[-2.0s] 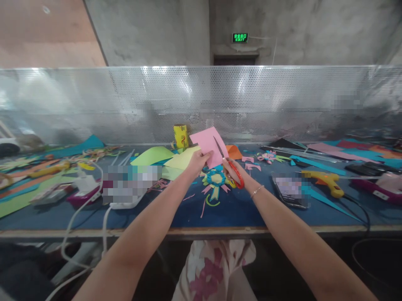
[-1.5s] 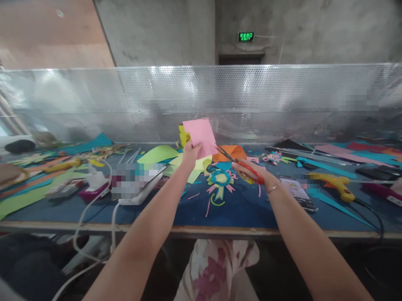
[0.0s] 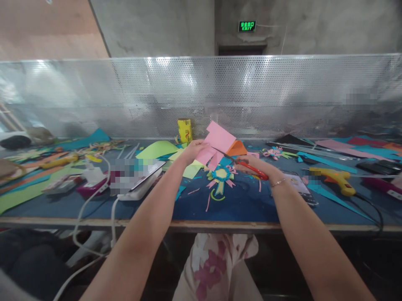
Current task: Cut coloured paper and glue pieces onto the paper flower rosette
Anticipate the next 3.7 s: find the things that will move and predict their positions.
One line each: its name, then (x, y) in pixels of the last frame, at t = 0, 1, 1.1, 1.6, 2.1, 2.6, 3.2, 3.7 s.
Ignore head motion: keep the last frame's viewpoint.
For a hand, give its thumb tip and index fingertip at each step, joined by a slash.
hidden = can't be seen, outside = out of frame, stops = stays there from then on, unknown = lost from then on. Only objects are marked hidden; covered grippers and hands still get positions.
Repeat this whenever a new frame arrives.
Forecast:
pink paper sheet: (215, 144) (205, 135) (201, 133) (219, 144) (222, 151) (221, 151) (206, 157) (192, 163)
red-handled scissors: (245, 166) (247, 163) (245, 158) (248, 165) (252, 174) stops
left hand: (211, 146)/(212, 145) (202, 138)/(202, 139) (203, 139)/(201, 139) (222, 152)/(220, 147) (227, 152)/(226, 149) (226, 152)/(222, 150) unknown
right hand: (235, 166)/(236, 169) (236, 165)/(239, 164) (239, 166)/(241, 159) unknown

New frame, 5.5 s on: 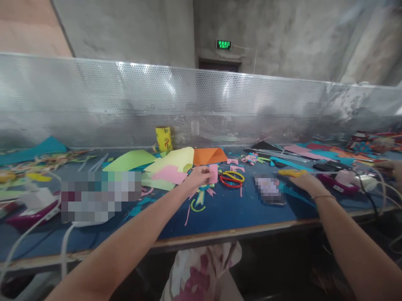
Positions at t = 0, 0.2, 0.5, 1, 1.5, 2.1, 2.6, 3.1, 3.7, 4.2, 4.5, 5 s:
small pink paper piece: (213, 174) (218, 180) (224, 191) (224, 193) (223, 193) (223, 187) (217, 174) (212, 172) (213, 171) (213, 171) (214, 172) (217, 168)
yellow hot glue gun: hidden hidden (246, 184) (243, 187) (245, 186) (260, 172) (300, 180) stops
left hand: (216, 176)/(214, 175) (220, 181)/(217, 181) (223, 191)/(221, 192) (223, 192)/(221, 193) (223, 192)/(221, 193) (222, 187)/(220, 187) (218, 175)/(213, 173) (211, 172)/(209, 167) (212, 171)/(210, 167) (213, 172)/(211, 167) (212, 172)/(210, 167) (216, 172)/(213, 167)

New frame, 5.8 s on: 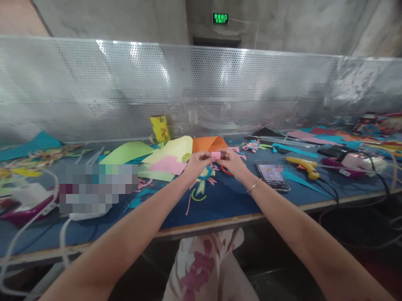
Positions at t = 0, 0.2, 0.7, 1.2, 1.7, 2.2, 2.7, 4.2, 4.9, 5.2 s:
small pink paper piece: (216, 156) (216, 156) (217, 158) (221, 157) (226, 152) (227, 149) (226, 154) (233, 149) (227, 152) (225, 153)
paper flower rosette: (203, 173) (203, 173) (203, 173) (203, 172) (208, 168) (211, 165) (214, 167) (215, 166) (216, 164) (213, 161)
left hand: (216, 160)/(213, 161) (216, 160)/(212, 163) (211, 159)/(210, 161) (203, 173)/(194, 171) (207, 167)/(205, 159) (209, 162)/(210, 151) (212, 164)/(216, 151) (213, 163)/(212, 154) (213, 161)/(210, 155) (210, 159)/(207, 151)
right hand: (216, 161)/(217, 154) (216, 161)/(217, 154) (218, 160)/(218, 156) (223, 159)/(221, 156) (228, 155)/(226, 150) (229, 151)/(228, 146) (227, 155)/(226, 150) (235, 151)/(233, 146) (227, 154)/(227, 149) (227, 154)/(228, 150)

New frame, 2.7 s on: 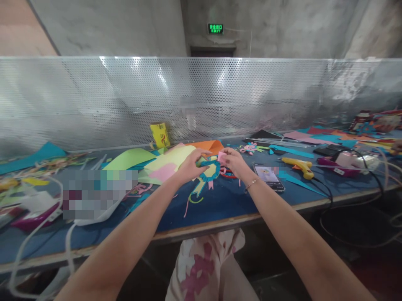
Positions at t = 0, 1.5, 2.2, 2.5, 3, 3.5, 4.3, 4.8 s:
small pink paper piece: (222, 157) (229, 152) (222, 156) (221, 156) (220, 156) (219, 156) (220, 155) (213, 158)
left hand: (208, 167)/(211, 155) (209, 167)/(208, 158) (209, 165)/(206, 159) (206, 163)/(203, 155) (205, 162)/(202, 155) (205, 161)/(201, 155) (208, 163)/(205, 159) (209, 162)/(209, 160)
right hand: (222, 158)/(222, 154) (231, 154)/(229, 149) (222, 157)/(222, 152) (222, 158)/(223, 153) (221, 158)/(222, 154) (221, 155)/(221, 154) (219, 161)/(218, 156) (214, 161)/(214, 155)

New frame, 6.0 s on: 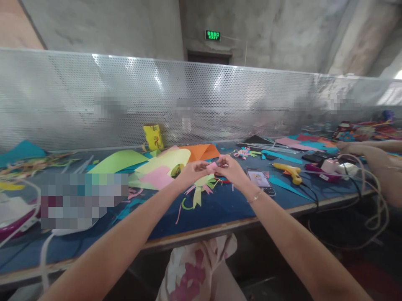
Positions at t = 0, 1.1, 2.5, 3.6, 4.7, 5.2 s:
small pink paper piece: (212, 168) (198, 165) (206, 171) (201, 164) (210, 154) (214, 155)
yellow hot glue gun: (290, 171) (278, 161) (226, 158) hidden (287, 168) (287, 168)
left hand: (211, 170)/(211, 168) (202, 165)/(200, 161) (210, 173)/(205, 166) (204, 168)/(199, 161) (199, 171)/(190, 167) (147, 119)/(143, 114)
right hand: (214, 169)/(218, 163) (274, 164)/(273, 163) (232, 167)/(239, 150) unknown

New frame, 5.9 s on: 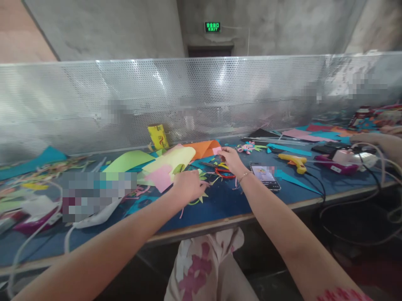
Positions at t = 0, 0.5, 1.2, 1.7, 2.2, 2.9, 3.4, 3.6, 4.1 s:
paper flower rosette: (199, 177) (195, 175) (196, 169) (192, 169) (183, 168) (197, 150) (196, 154) stops
left hand: (209, 183)/(200, 179) (200, 193)/(201, 176) (183, 173)/(189, 160) (179, 176)/(185, 164) (174, 170)/(173, 156) (194, 155)/(191, 152) (194, 160)/(189, 158) stops
right hand: (218, 152)/(219, 152) (218, 152)/(219, 151) (218, 152)/(219, 150) (219, 152)/(219, 151) (218, 151)/(219, 151) (217, 152)/(221, 150) (213, 154)/(215, 151) (212, 154)/(214, 152) (210, 156)/(212, 153)

